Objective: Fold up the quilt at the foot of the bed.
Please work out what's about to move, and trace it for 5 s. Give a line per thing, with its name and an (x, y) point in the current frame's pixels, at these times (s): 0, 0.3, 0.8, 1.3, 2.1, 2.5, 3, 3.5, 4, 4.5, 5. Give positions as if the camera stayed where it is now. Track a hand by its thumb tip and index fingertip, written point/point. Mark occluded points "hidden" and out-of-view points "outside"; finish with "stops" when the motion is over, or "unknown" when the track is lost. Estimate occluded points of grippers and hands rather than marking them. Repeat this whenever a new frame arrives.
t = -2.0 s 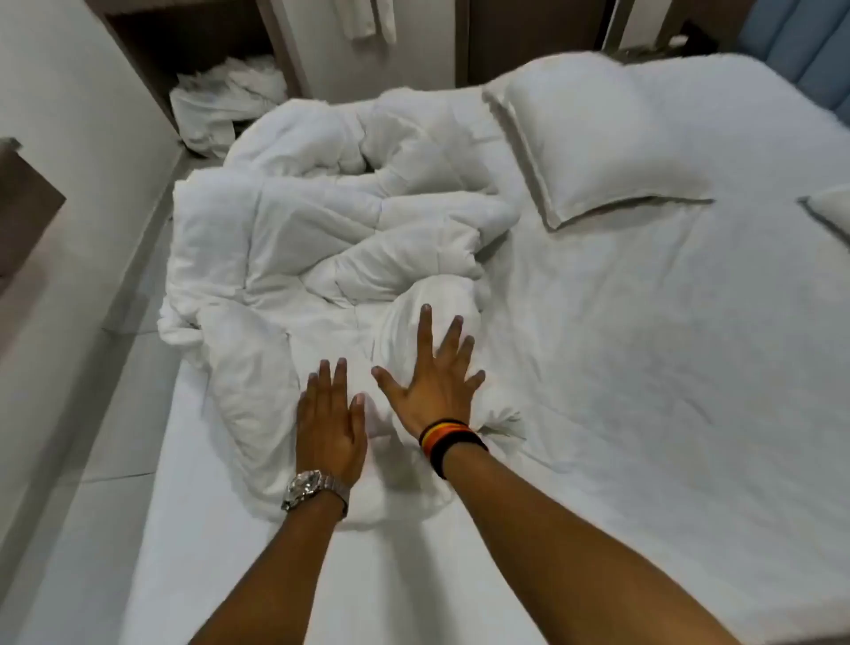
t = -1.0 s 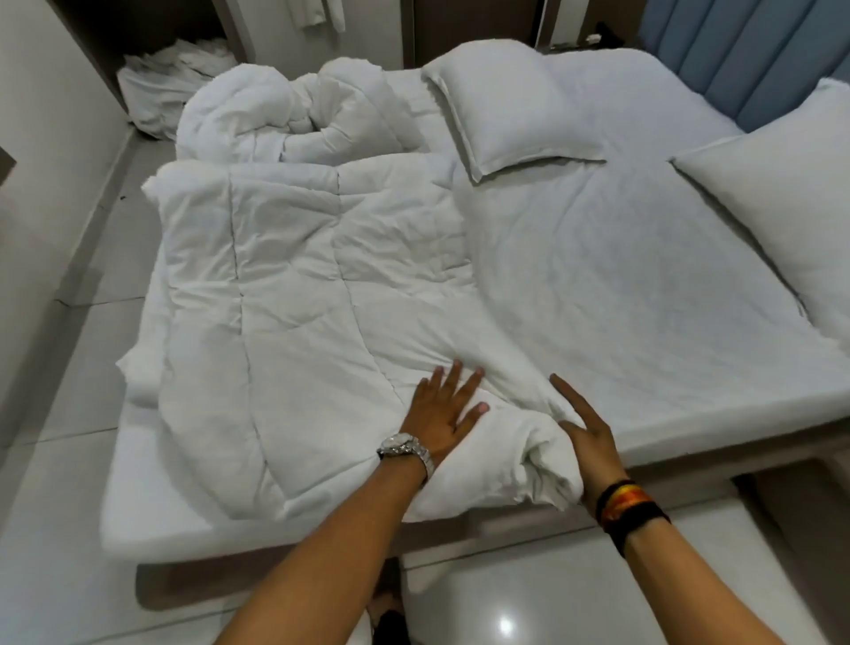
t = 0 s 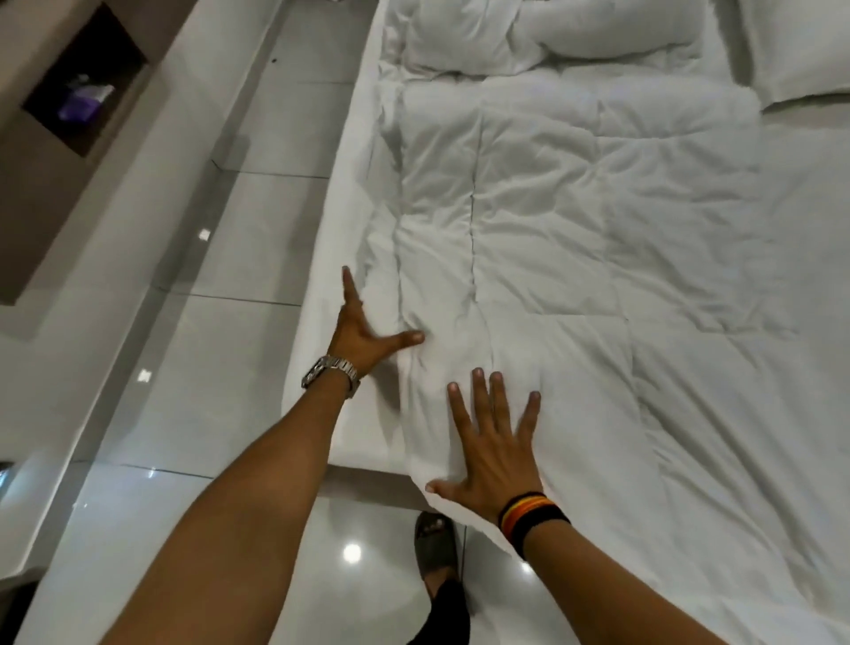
white quilt: (584, 253) (580, 262) (626, 303) (601, 300) (582, 311) (555, 330) (534, 244) (505, 218) (497, 141) (489, 70) outside
left hand: (425, 337)/(345, 270) (411, 371)/(375, 344) (374, 402)/(308, 381) (339, 403)/(333, 377) (367, 539)/(316, 487) (296, 565)/(251, 557) (390, 291)/(343, 298) (342, 309)/(293, 294) (413, 111)/(375, 131) (382, 53)/(342, 56) outside
right hand: (434, 490)/(461, 388) (414, 498)/(465, 397) (509, 483)/(507, 405) (454, 433)/(434, 378) (431, 491)/(444, 434) (451, 547)/(469, 484) (428, 362)/(461, 327) (396, 358)/(433, 334) (408, 195)/(442, 180) (405, 145)/(437, 144) outside

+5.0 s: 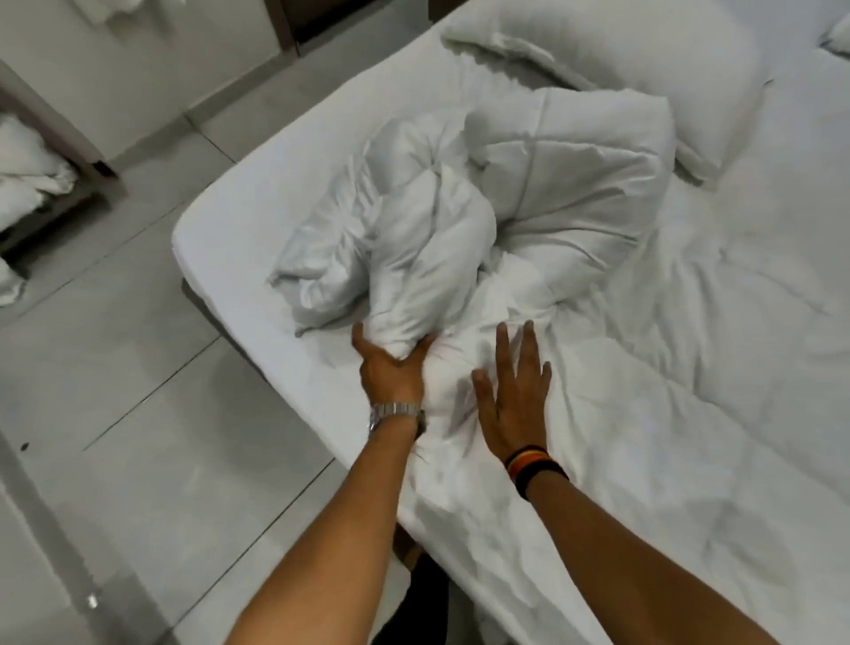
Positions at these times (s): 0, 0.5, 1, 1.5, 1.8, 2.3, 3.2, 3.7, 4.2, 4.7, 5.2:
white quilt: (558, 339) (470, 275) (466, 250) (315, 155) (327, 190) (293, 154) (321, 73) (346, 122) (316, 153) (313, 167) (302, 139)
left hand: (437, 337)/(360, 324) (233, 261)/(278, 320) (359, 244)/(346, 258) (124, 46)/(104, 45) (149, 188)/(121, 201) (222, 82)/(223, 65) outside (267, 107)/(307, 122) (231, 167)/(268, 184) (233, 180)/(261, 191) (267, 91)/(310, 85)
right hand: (479, 368)/(504, 326) (369, 227)/(403, 187) (331, 259)/(372, 210) (214, 201)/(282, 149) (198, 218)/(260, 184) (215, 110)/(272, 104) (261, 43)/(300, 63) (205, 156)/(193, 185) (179, 209)/(165, 225) (184, 203)/(145, 258) (146, 184)/(109, 238)

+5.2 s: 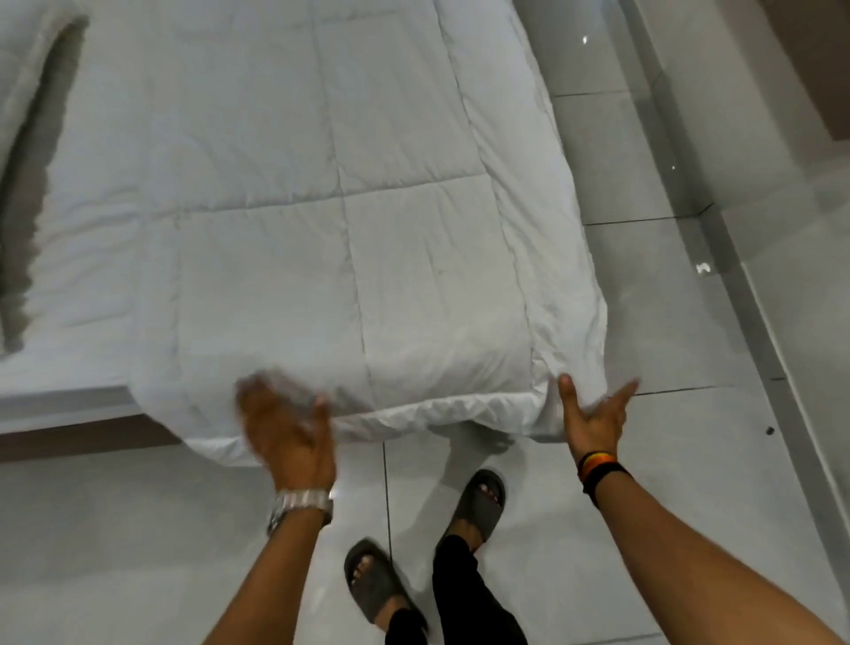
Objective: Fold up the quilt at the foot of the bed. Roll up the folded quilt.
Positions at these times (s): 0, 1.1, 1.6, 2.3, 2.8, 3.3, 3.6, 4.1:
white quilt: (359, 213) (308, 172) outside (322, 71) (269, 136) (183, 177) outside (292, 72)
left hand: (322, 395)/(256, 379) (172, 438)/(56, 467) (106, 25)/outside (244, 192)/(176, 222) (148, 312)/(58, 318) outside outside (175, 147)/(87, 202)
right hand: (565, 372)/(634, 384) (566, 380)/(679, 389) (493, 6)/outside (456, 147)/(523, 116) (451, 269)/(534, 232) (427, 244)/(560, 212) (448, 92)/(538, 68) (395, 112)/(493, 129)

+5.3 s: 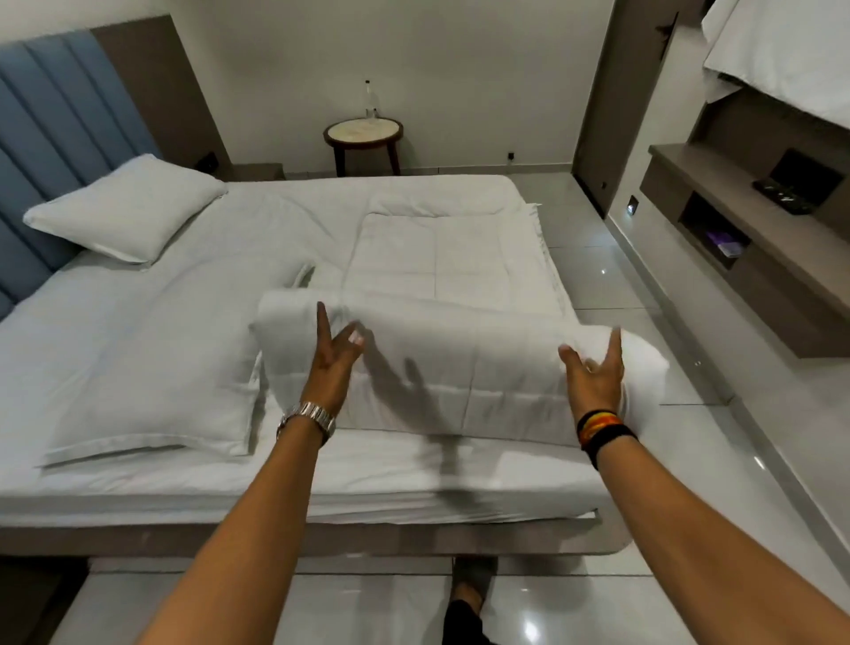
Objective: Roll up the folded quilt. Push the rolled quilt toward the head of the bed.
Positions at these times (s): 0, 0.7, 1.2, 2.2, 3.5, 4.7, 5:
white quilt: (458, 352) (448, 310) (449, 312) (437, 331) (430, 306) (432, 346) (433, 349)
left hand: (363, 343)/(322, 307) (386, 343)/(328, 363) (387, 347)/(325, 353) (390, 312)/(364, 290) (398, 336)/(344, 346) (396, 338)/(368, 321) (410, 323)/(379, 308)
right hand: (555, 351)/(610, 329) (493, 331)/(552, 333) (528, 353)/(553, 330) (492, 346)/(517, 316) (498, 327)/(544, 315) (471, 331)/(483, 307) (451, 333)/(460, 304)

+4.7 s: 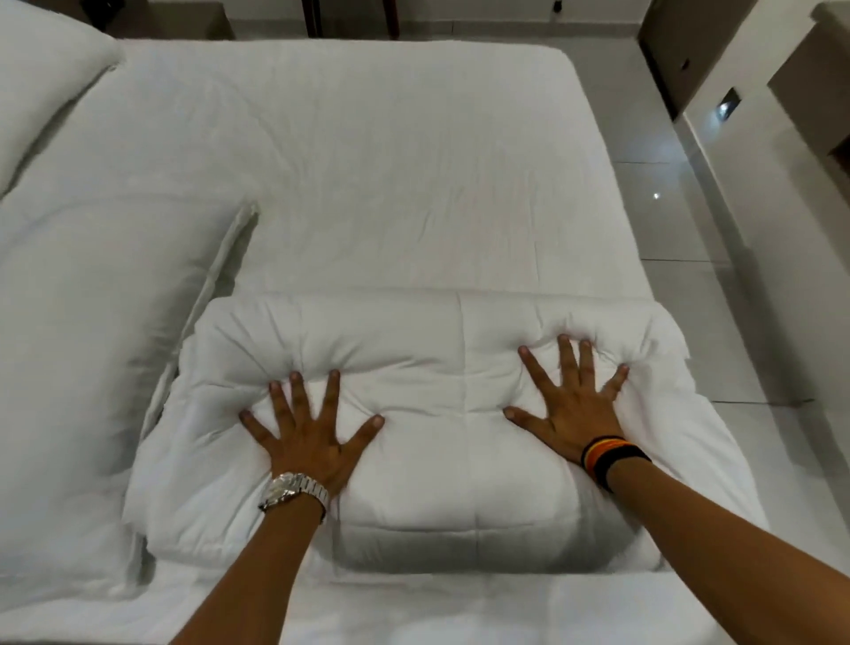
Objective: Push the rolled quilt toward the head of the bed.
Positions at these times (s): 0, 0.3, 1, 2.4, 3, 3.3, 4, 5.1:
white quilt: (438, 432) (442, 446) (461, 459) outside outside outside outside outside
white pillow: (90, 379) (90, 379) (90, 379) (90, 379) (90, 379) (90, 379) (90, 379) outside
left hand: (375, 419)/(328, 371) (402, 398)/(346, 353) (407, 529)/(333, 563) outside outside outside outside outside
right hand: (510, 408)/(531, 350) (474, 412)/(491, 344) (414, 328)/(404, 293) outside outside outside outside outside

